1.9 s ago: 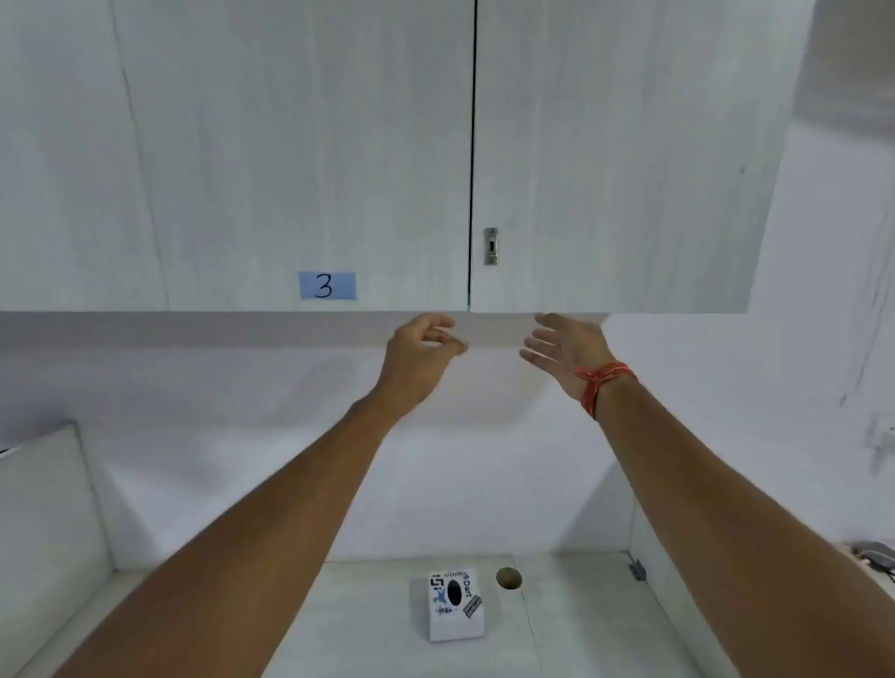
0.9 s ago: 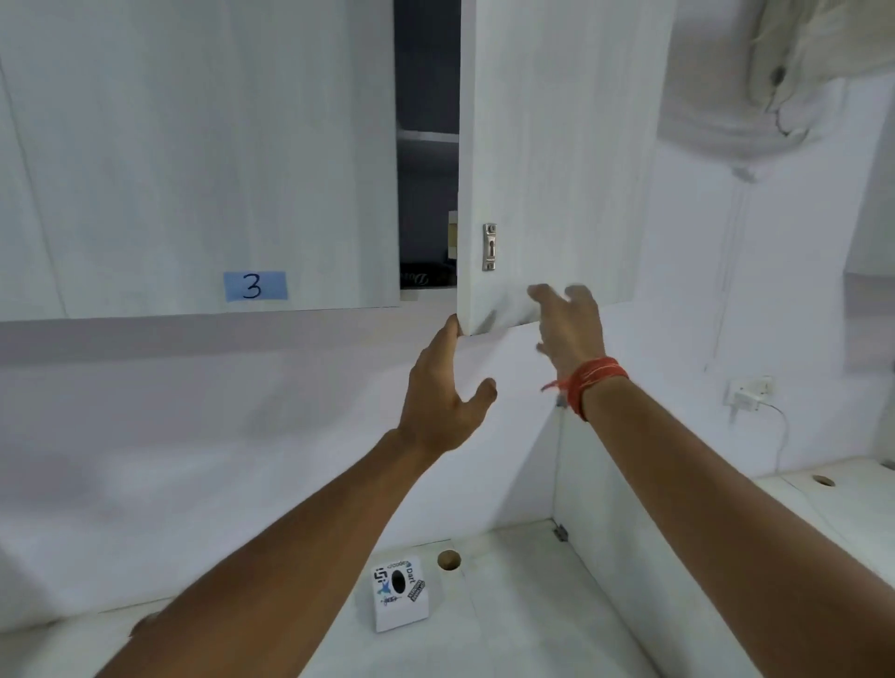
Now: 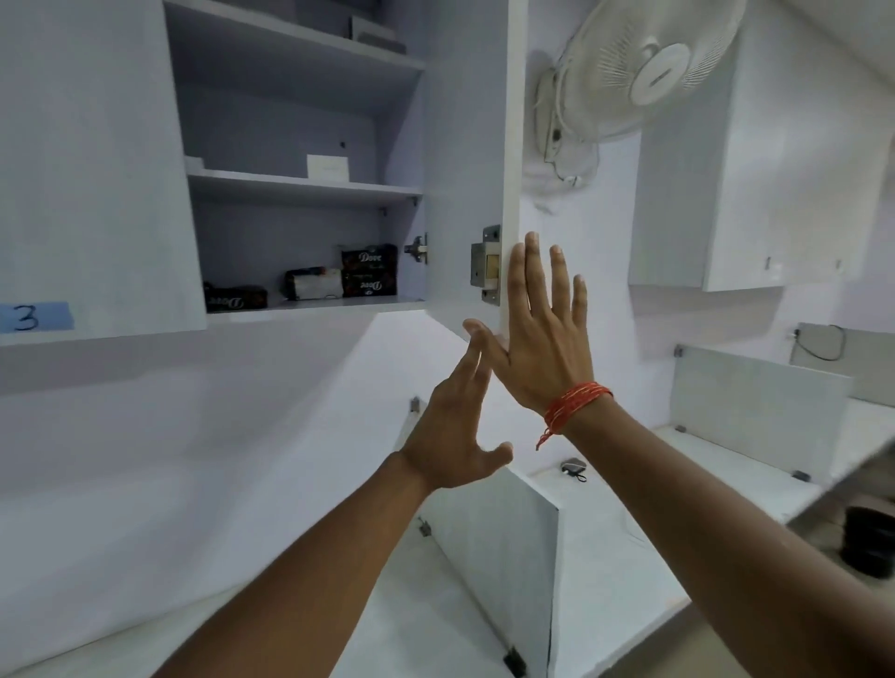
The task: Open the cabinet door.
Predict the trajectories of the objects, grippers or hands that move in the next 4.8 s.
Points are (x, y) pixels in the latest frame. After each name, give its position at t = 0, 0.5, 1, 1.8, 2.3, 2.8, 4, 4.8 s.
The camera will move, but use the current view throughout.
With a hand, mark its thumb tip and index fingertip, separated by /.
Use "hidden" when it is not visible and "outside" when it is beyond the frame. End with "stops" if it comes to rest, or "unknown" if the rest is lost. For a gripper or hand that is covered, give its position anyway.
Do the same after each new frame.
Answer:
pale cabinet door with lock: (473, 161) (519, 167) (430, 211) stops
pale cabinet door labeled 3: (84, 168) (84, 168) (84, 168) (84, 168) outside outside outside outside
left hand: (521, 434)/(493, 338) (587, 422)/(566, 329) (515, 385)/(495, 316) (134, 334)/(84, 254) (135, 350)/(68, 259) (20, 417)/outside unknown
right hand: (467, 318)/(515, 252) (551, 309)/(608, 247) (445, 320)/(492, 251) (133, 240)/(184, 247) (187, 220)/(167, 253) outside unknown

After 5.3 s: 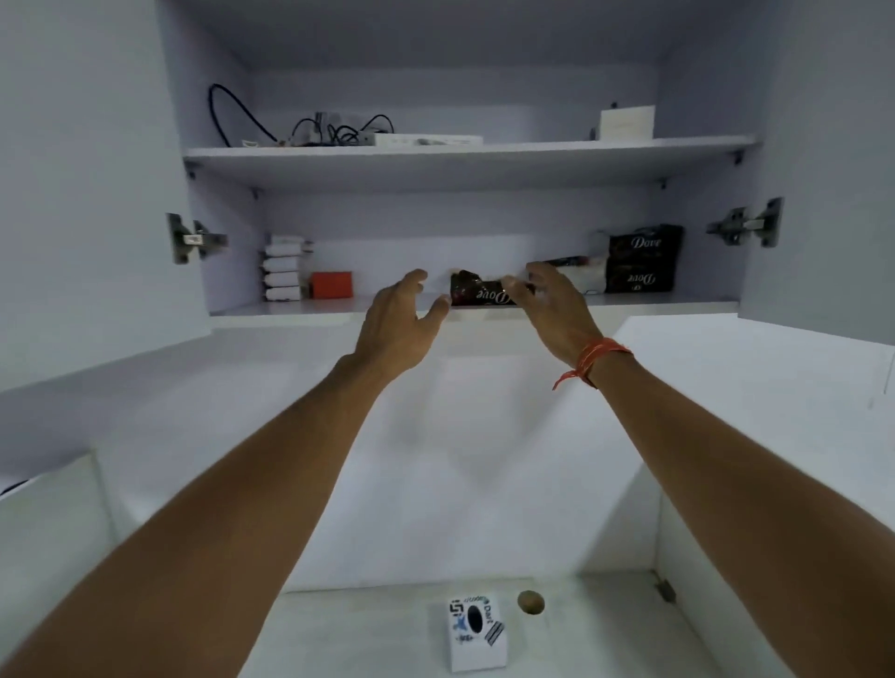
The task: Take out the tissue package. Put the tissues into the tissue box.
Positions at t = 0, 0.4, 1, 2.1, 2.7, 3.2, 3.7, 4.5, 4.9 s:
black and clear Dove tissue package: (485, 289) (490, 290) (428, 438) (461, 668) (454, 666) (416, 637) (381, 612) stops
stack of white tissues: hidden hidden (426, 412) outside outside (500, 609) outside outside outside
left hand: (446, 296)/(424, 272) (463, 285)/(448, 294) (415, 460)/(390, 440) outside outside unknown
right hand: (504, 275)/(519, 273) (506, 259)/(520, 297) (498, 450)/(460, 470) (501, 627)/(489, 631) outside/(478, 672) (501, 579)/(501, 576) (495, 633)/(499, 631) outside (478, 653)/(479, 621)

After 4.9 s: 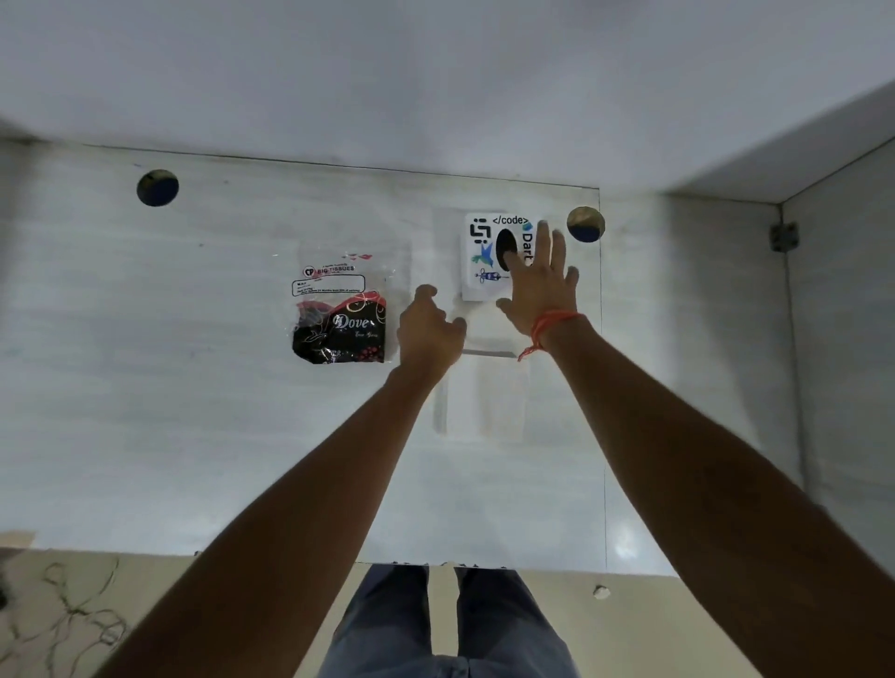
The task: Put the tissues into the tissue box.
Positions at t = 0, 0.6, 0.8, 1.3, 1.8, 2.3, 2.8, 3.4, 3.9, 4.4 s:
stack of white tissues: (484, 397) (484, 397) (484, 397) (484, 397) (484, 397) (484, 397) (482, 399) (490, 393) (417, 406) (470, 417)
white tissue box with stickers: (495, 256) (503, 317) (508, 324) (522, 325) (510, 340) (543, 346) (552, 331) (570, 357) (507, 440) (508, 470)
gray square tissue box base: hidden (480, 330) (482, 336) (491, 319) (472, 331) (456, 313) (477, 306) stops
left hand: (461, 316)/(433, 290) (496, 315)/(468, 290) (511, 333)/(483, 297) (518, 372)/(479, 300) (500, 339)/(475, 350) (426, 306)/(425, 326) (476, 355)/(442, 351) (503, 410)/(475, 392) (430, 430)/(433, 401) (482, 447)/(484, 420)
right hand: (502, 302)/(511, 261) (523, 284)/(502, 306) (531, 293)/(506, 313) (559, 291)/(513, 318) (515, 308)/(500, 322) (584, 305)/(536, 323) (602, 309)/(565, 315) (613, 330)/(573, 333) (533, 398)/(508, 412) (508, 387)/(505, 403)

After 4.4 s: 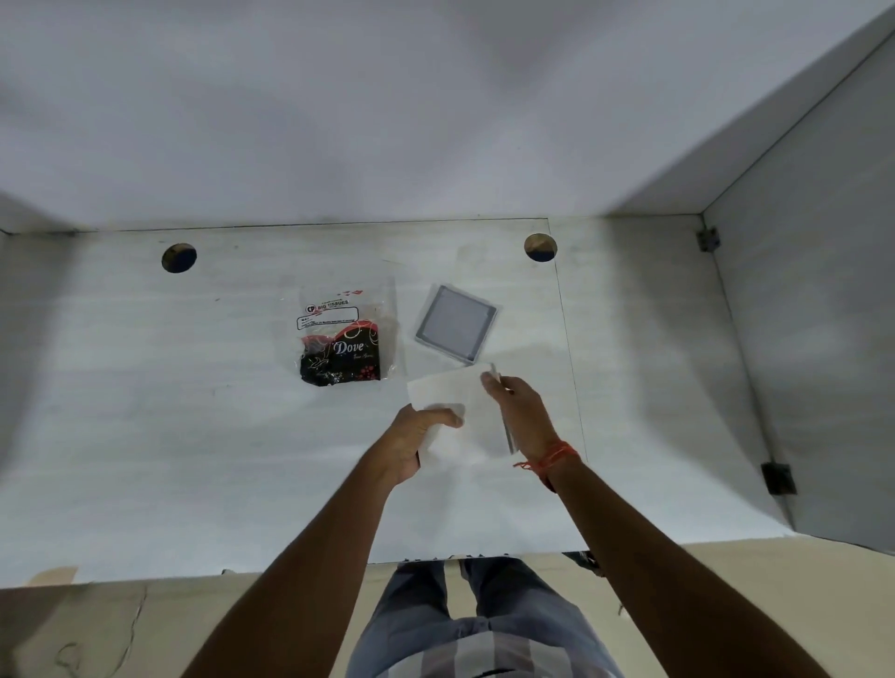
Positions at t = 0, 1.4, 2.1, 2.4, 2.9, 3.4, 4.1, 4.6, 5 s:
stack of white tissues: (459, 414) (473, 417) (476, 434) (472, 432) (474, 431) (472, 431) hidden hidden hidden
white tissue box with stickers: (501, 417) (501, 417) (501, 417) (501, 417) (501, 417) (501, 417) (501, 417) (477, 439) (478, 433)
gray square tissue box base: (456, 323) (456, 323) (456, 323) (456, 323) (456, 323) (454, 324) (476, 422) stops
left hand: (467, 428)/(467, 408) (458, 413)/(428, 382) (442, 405)/(444, 395) (456, 427)/(450, 396) (454, 415)/(447, 396) (438, 376)/(431, 351) (445, 411)/(453, 425) (444, 416)/(449, 444) (439, 423)/(444, 425)
right hand: (483, 376)/(485, 394) (487, 408)/(505, 384) (483, 392)/(498, 388) (491, 419)/(497, 402) (490, 397)/(501, 400) (472, 364)/(474, 358) (506, 396)/(500, 395) (510, 403)/(513, 406) (508, 404)/(513, 403)

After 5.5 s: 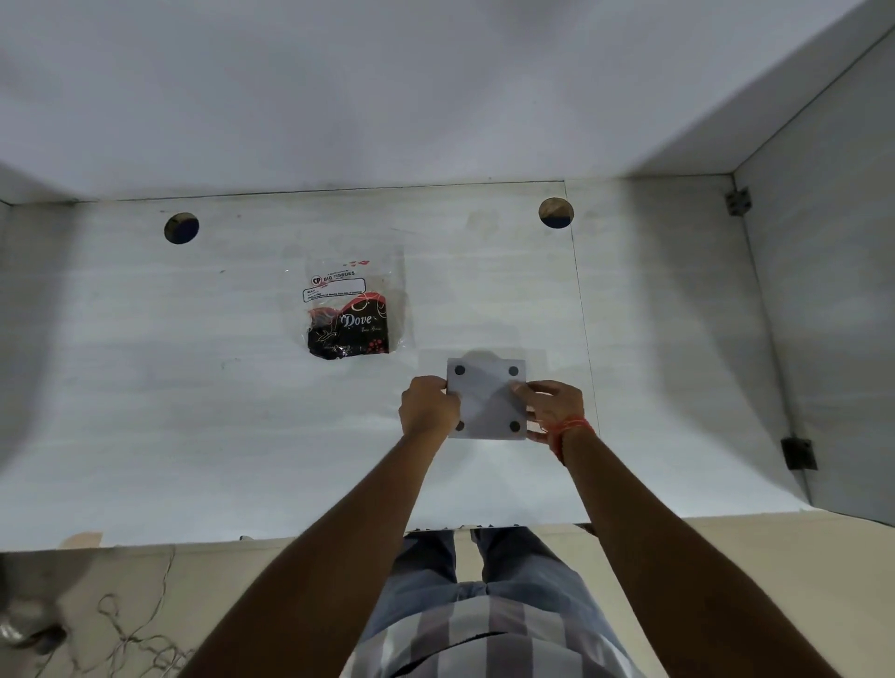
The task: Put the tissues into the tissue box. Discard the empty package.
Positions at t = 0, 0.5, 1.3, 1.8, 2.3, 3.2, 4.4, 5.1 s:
black and clear Dove tissue package: (348, 309) (348, 309) (348, 309) (348, 309) (348, 309) (419, 311) (744, 659) (729, 629)
stack of white tissues: hidden hidden (474, 292) (479, 241) (472, 236) hidden hidden hidden
white tissue box with stickers: (487, 403) (471, 352) (474, 305) (480, 250) stops
gray square tissue box base: (487, 398) (466, 377) hidden hidden hidden hidden hidden hidden
left hand: (449, 400)/(453, 401) (438, 322)/(453, 354) (448, 301)/(454, 302) (450, 248)/(454, 261) (352, 248)/(348, 229) (365, 311)/(363, 297) (706, 638)/(715, 618) (699, 608)/(699, 580)
right hand: (510, 385)/(518, 390) (512, 338)/(508, 365) (496, 302)/(503, 290) (505, 249)/(499, 239) (437, 265)/(434, 258) (483, 300)/(479, 288) (756, 660)/(781, 640) (780, 646)/(775, 626)

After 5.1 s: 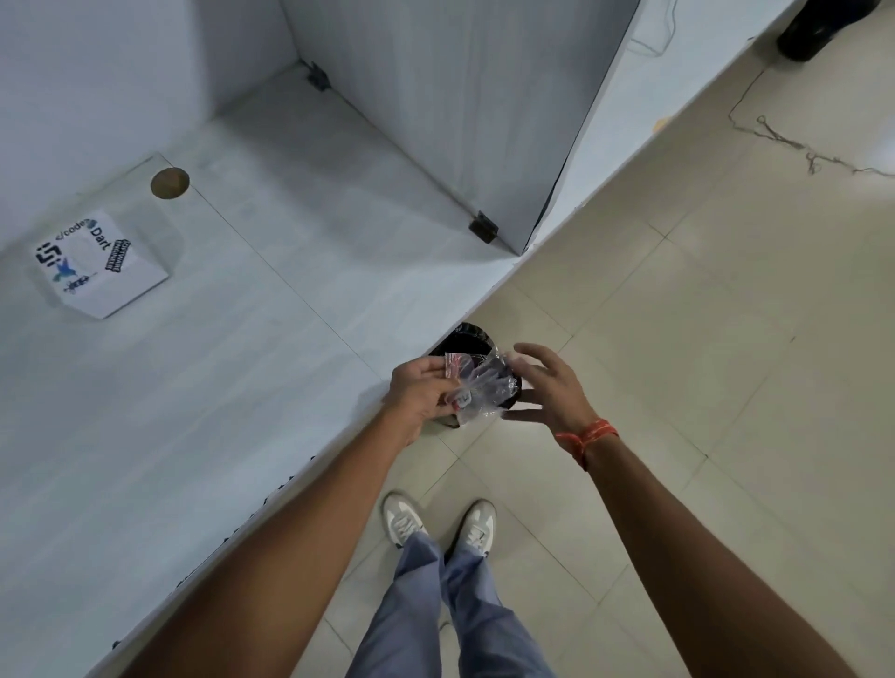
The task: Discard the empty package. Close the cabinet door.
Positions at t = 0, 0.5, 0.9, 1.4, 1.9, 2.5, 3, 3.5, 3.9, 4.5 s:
black and clear Dove tissue package: (480, 384) (462, 358) (457, 372) (449, 386) (449, 386) (449, 386) hidden hidden hidden hidden
left hand: (459, 390)/(453, 370) (446, 371)/(441, 350) (442, 365)/(440, 355) (441, 355)/(451, 349) (154, 158)/(159, 101) unknown
right hand: (507, 364)/(508, 354) (485, 370)/(480, 353) (478, 388)/(473, 353) (504, 359)/(493, 340) (408, 215)/(447, 130) unknown

